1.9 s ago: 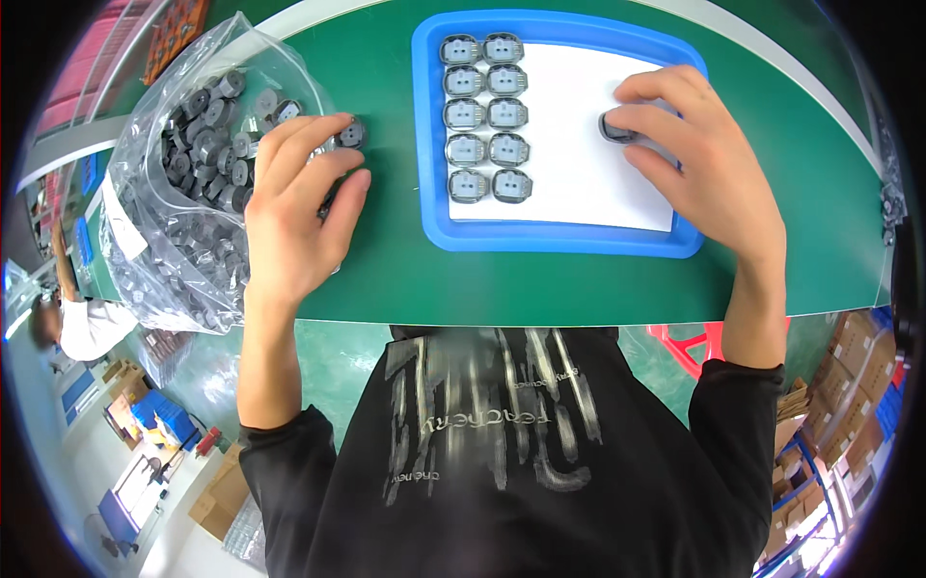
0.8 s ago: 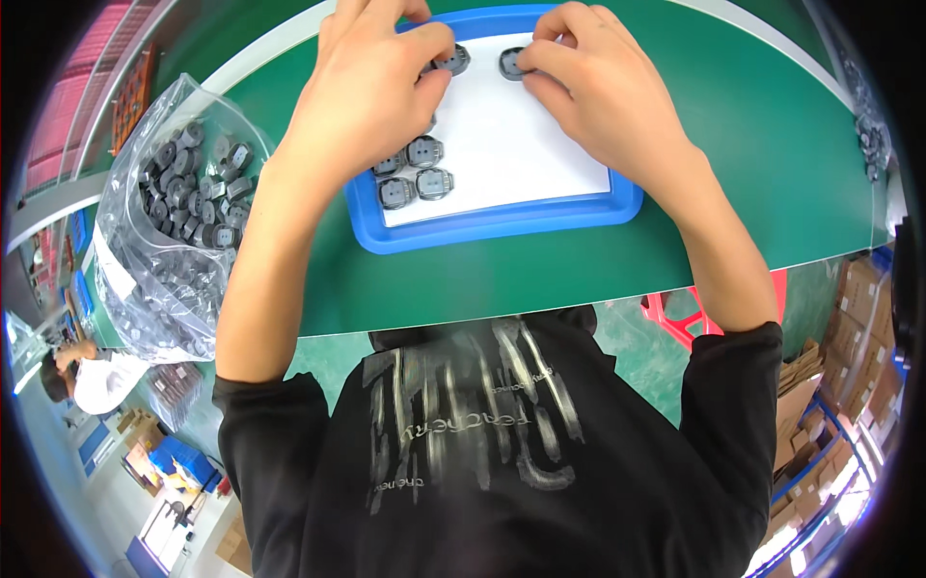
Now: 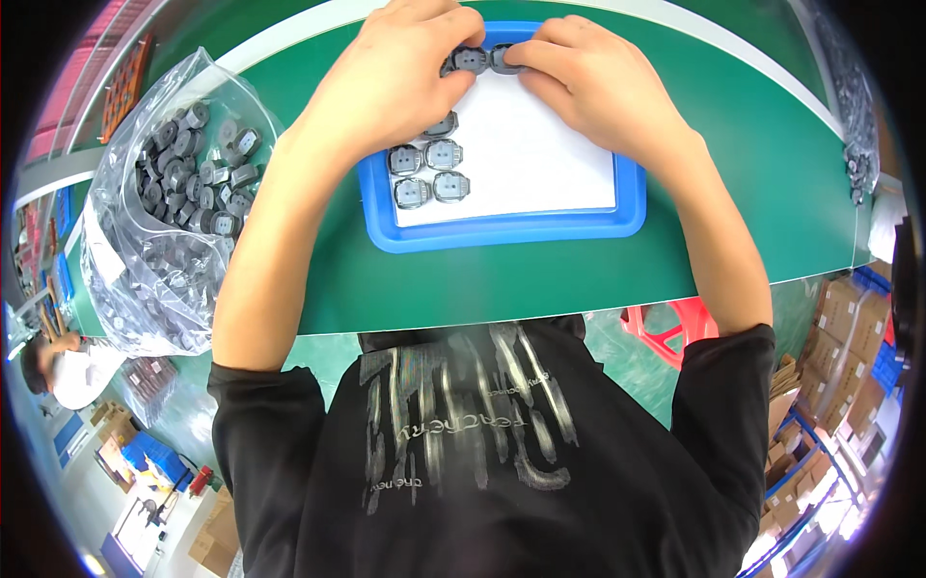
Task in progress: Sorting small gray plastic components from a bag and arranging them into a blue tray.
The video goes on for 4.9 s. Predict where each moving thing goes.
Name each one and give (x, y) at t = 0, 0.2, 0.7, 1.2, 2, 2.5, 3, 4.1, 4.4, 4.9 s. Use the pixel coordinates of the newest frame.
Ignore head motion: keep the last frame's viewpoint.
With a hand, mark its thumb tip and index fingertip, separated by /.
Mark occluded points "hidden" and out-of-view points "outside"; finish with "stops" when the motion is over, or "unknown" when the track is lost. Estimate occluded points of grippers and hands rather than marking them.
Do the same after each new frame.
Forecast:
small gray plastic component: hidden hidden hidden (249, 163) (295, 176) (527, 127) hidden (546, 60) stops
small gray plastic component: hidden hidden hidden (284, 124) (669, 141) (627, 107) (584, 73) (582, 63) stops
small gray plastic component: hidden hidden hidden hidden hidden hidden hidden hidden (225, 183) (265, 130)
small gray plastic component: hidden hidden hidden hidden hidden hidden hidden hidden (303, 38) (680, 138)
left hand: (465, 72)/(465, 46) (305, 96)/(294, 75) (257, 185)/(248, 159) (241, 165)/(238, 146) (294, 202)/(293, 172) (493, 165)/(511, 143) (551, 81)/(544, 79) (226, 166)/(226, 151) (233, 187)/(223, 168) (257, 148)/(261, 118)
right hand: (531, 78)/(525, 65) (578, 65)/(562, 35) (288, 159)/(261, 142) (292, 142)/(256, 124) (658, 149)/(672, 125) (641, 127)/(645, 111) (598, 87)/(596, 83) (253, 143)/(245, 132) (260, 39)/(281, 49) (681, 122)/(676, 109)

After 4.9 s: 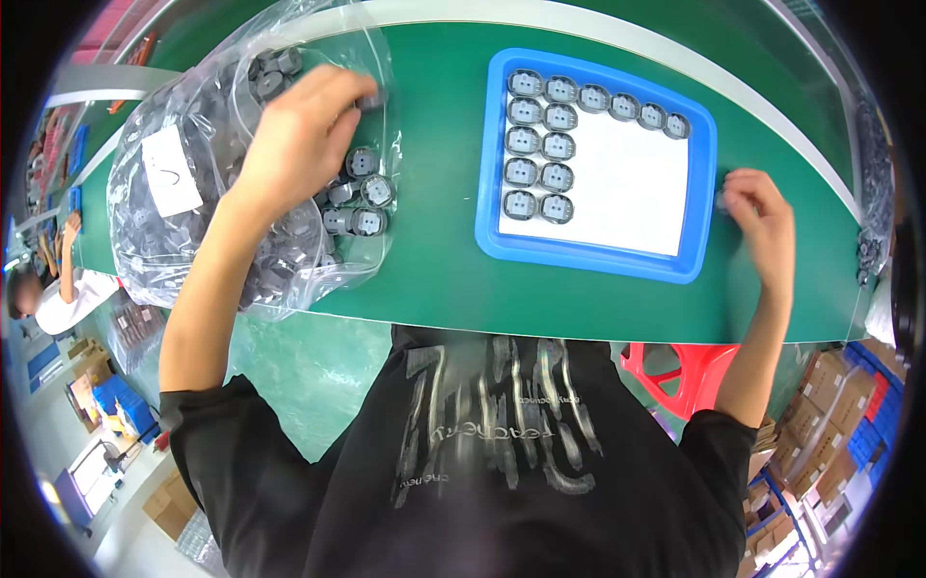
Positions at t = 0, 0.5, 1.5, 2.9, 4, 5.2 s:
small gray plastic component: (370, 98) (431, 78) (590, 126) stops
small gray plastic component: (723, 201) (718, 185) (614, 136) stops
small gray plastic component: hidden hidden hidden (744, 160) (610, 164) hidden
left hand: (353, 114)/(369, 84) (405, 91)/(413, 77) (343, 110)/(348, 86) (383, 168)/(391, 150) (571, 171)/(576, 160) (299, 113)/(303, 93)
right hand: (733, 190)/(730, 178) (722, 205)/(729, 196) (620, 165)/(613, 132) (742, 170)/(746, 156) (622, 184)/(623, 175) (355, 130)/(363, 114)

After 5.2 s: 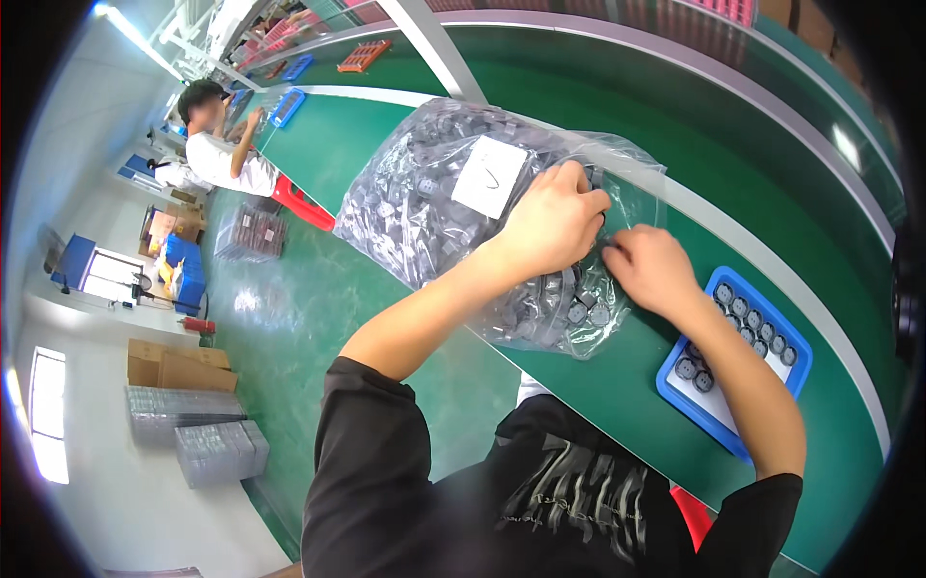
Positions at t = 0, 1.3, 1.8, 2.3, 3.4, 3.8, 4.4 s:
small gray plastic component: hidden (651, 304) (731, 380) (728, 372) stops
small gray plastic component: hidden (805, 427) (729, 400) (737, 383) stops
small gray plastic component: hidden hidden hidden hidden (799, 313) (789, 439) (776, 454)
left hand: (591, 220)/(600, 209) (626, 320)/(635, 313) (710, 388)/(724, 387) (692, 358)/(708, 348) (546, 193)/(549, 176) (543, 189)/(550, 171) (607, 290)/(621, 277)
right hand: (612, 257)/(618, 248) (805, 445)/(808, 436) (735, 420)/(738, 415) (743, 406)/(745, 394) (796, 334)/(795, 296) (787, 448)/(792, 437) (768, 467)/(776, 457)

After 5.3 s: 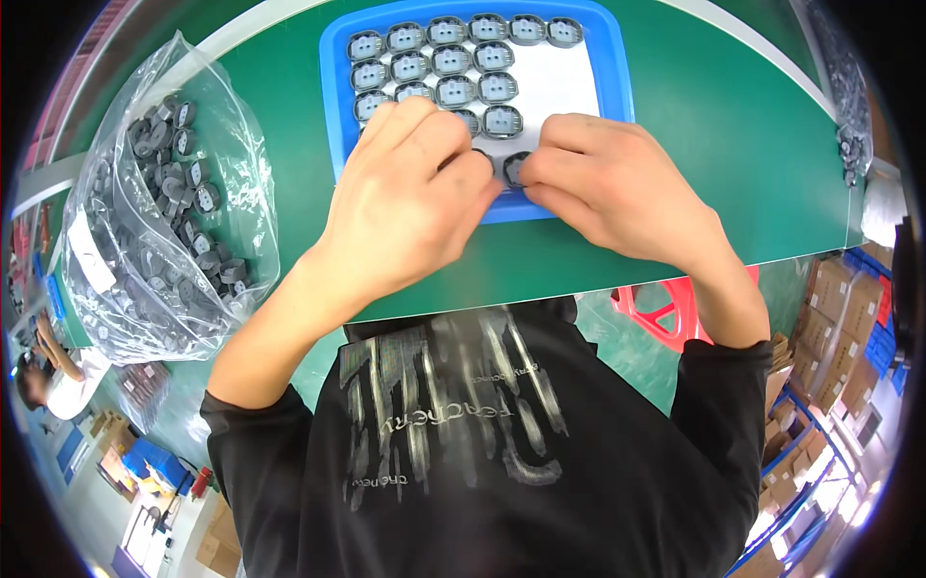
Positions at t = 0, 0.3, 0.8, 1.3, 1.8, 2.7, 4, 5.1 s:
small gray plastic component: (519, 169) (509, 162) stops
left hand: (472, 191)/(474, 174) (455, 195)/(466, 173) (468, 184)/(455, 184) (454, 184)/(460, 168) (392, 184)/(393, 133) (412, 188)/(434, 138) (223, 213)/(205, 201) (254, 202)/(249, 178)
right hand: (546, 191)/(542, 179) (536, 183)/(534, 169) (533, 179)/(539, 170) (523, 178)/(530, 167) (500, 183)/(521, 155) (531, 184)/(530, 166) (233, 138)/(210, 126) outside

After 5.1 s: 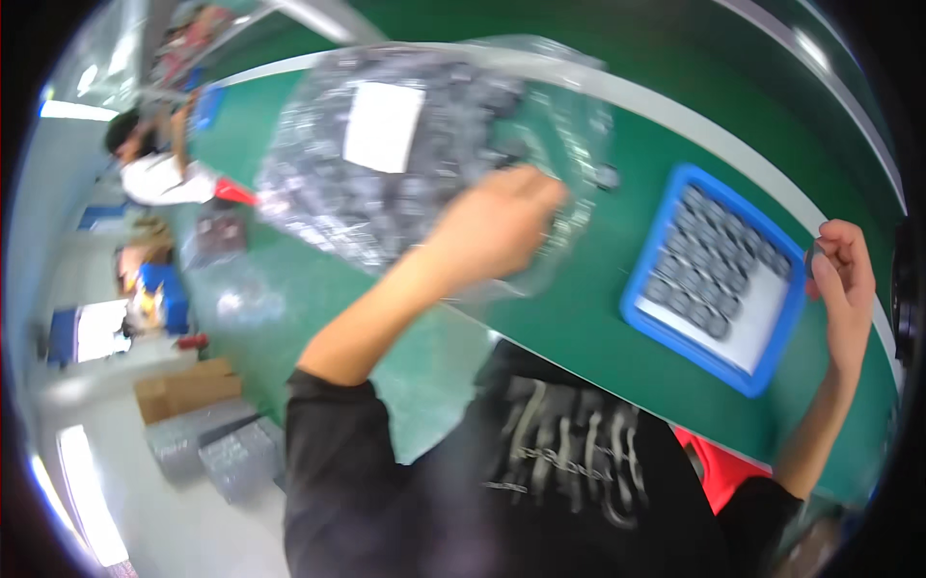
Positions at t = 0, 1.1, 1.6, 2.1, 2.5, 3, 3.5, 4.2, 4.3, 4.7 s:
small gray plastic component: (813, 257) (785, 300) (775, 283) stops
small gray plastic component: hidden hidden hidden (507, 174) (514, 184) (566, 219) (563, 217) (563, 214) (548, 211) (556, 215)
small gray plastic component: (606, 178) (606, 178) hidden hidden hidden (809, 349) stops
left hand: (534, 221)/(548, 204) (750, 275)/(749, 276) (684, 201)/(696, 186) (499, 182)/(511, 158) (521, 191)/(524, 167) (538, 216)/(557, 200) (534, 244)/(552, 221) (534, 235)/(559, 214) (517, 231)/(540, 206) (536, 228)/(554, 213)
right hand: (816, 258)/(818, 232) (789, 302)/(795, 294) (789, 298)/(798, 279) (596, 184)/(584, 170) (824, 241)/(828, 240) (808, 354)/(816, 346) (803, 359)/(807, 347) (802, 361)/(807, 350) (800, 359)/(806, 348) (800, 367)/(808, 349)

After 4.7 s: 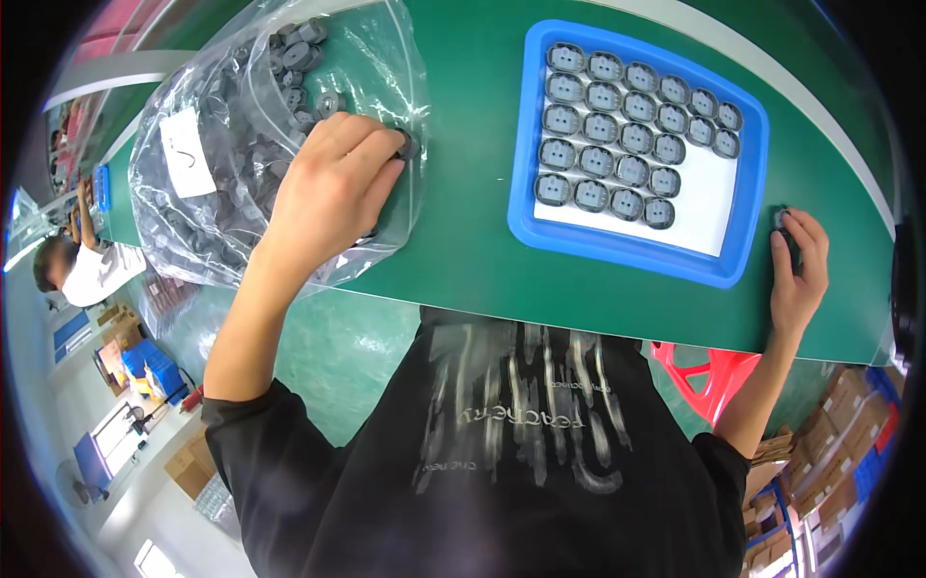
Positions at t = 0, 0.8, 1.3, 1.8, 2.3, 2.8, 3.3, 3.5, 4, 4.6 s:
small gray plastic component: (402, 144) hidden hidden (692, 158) (692, 158) (692, 158) (692, 158) (692, 158) hidden hidden
small gray plastic component: (783, 220) (731, 177) (716, 166) (716, 169) (716, 169) (716, 169) (716, 169) (716, 169) hidden hidden
small gray plastic component: hidden hidden hidden hidden hidden hidden hidden hidden (358, 111) (495, 190)
left hand: (389, 167)/(399, 143) (696, 185)/(707, 183) (682, 167)/(683, 161) (309, 71)/(313, 29) (329, 137)/(332, 108) (326, 134)/(323, 106) (324, 138)/(324, 106) (350, 164)/(358, 125) (359, 129)/(362, 87) (507, 227)/(485, 161)
right hand: (783, 238)/(788, 216) (740, 196)/(745, 185) (727, 159)/(733, 152) (761, 137)/(773, 110) (719, 157)/(710, 142) (711, 159)/(700, 134) (709, 156)/(702, 136) (707, 151)/(699, 137) (491, 122)/(480, 80) (684, 196)/(620, 162)

